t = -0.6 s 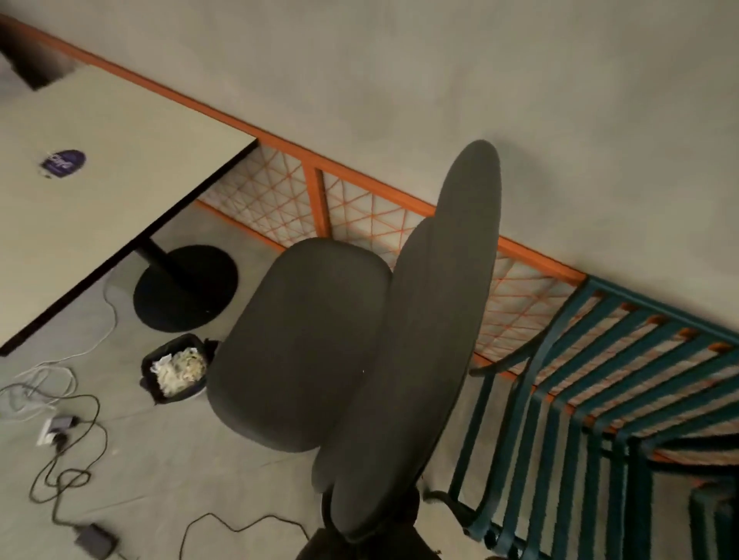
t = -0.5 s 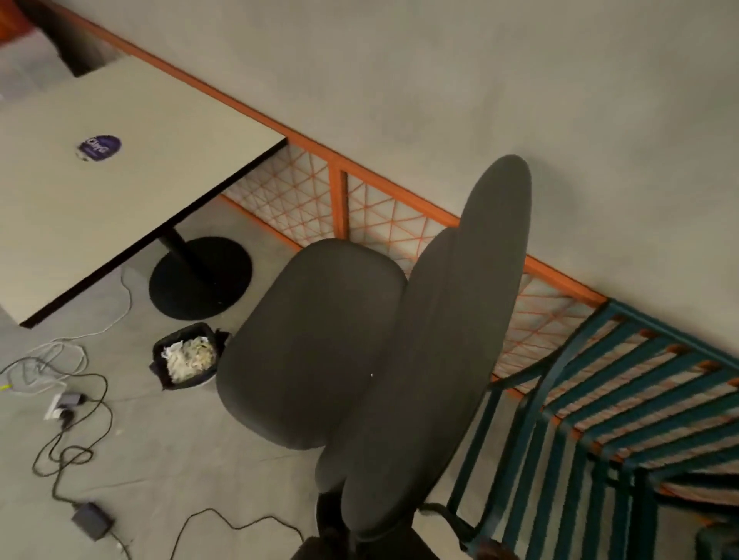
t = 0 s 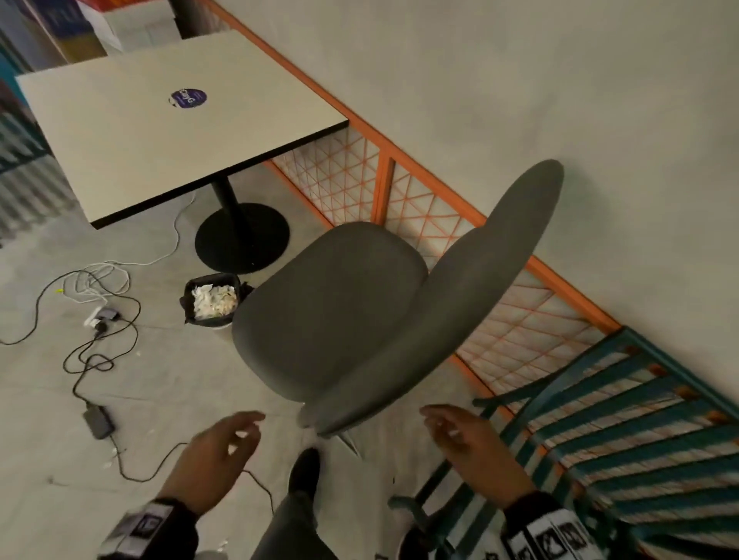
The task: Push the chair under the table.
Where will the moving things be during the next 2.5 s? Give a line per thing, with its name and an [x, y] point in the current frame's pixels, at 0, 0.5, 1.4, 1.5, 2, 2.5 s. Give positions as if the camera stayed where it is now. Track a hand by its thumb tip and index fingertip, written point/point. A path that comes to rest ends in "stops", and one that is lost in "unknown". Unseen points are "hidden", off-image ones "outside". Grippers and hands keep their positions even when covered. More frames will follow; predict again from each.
gray padded chair: [379, 319] [413, 318] [341, 279] [337, 270] [299, 227] [278, 185]
left hand: [259, 438]/[273, 429] [451, 391]/[417, 335] [361, 287]/[311, 292] [353, 272]/[303, 277] [293, 211]/[247, 217] [255, 155]/[216, 163]
right hand: [428, 427]/[414, 414] [483, 358]/[476, 294] [366, 292]/[379, 257] [358, 278]/[371, 244] [301, 222]/[321, 196] [265, 167]/[284, 146]

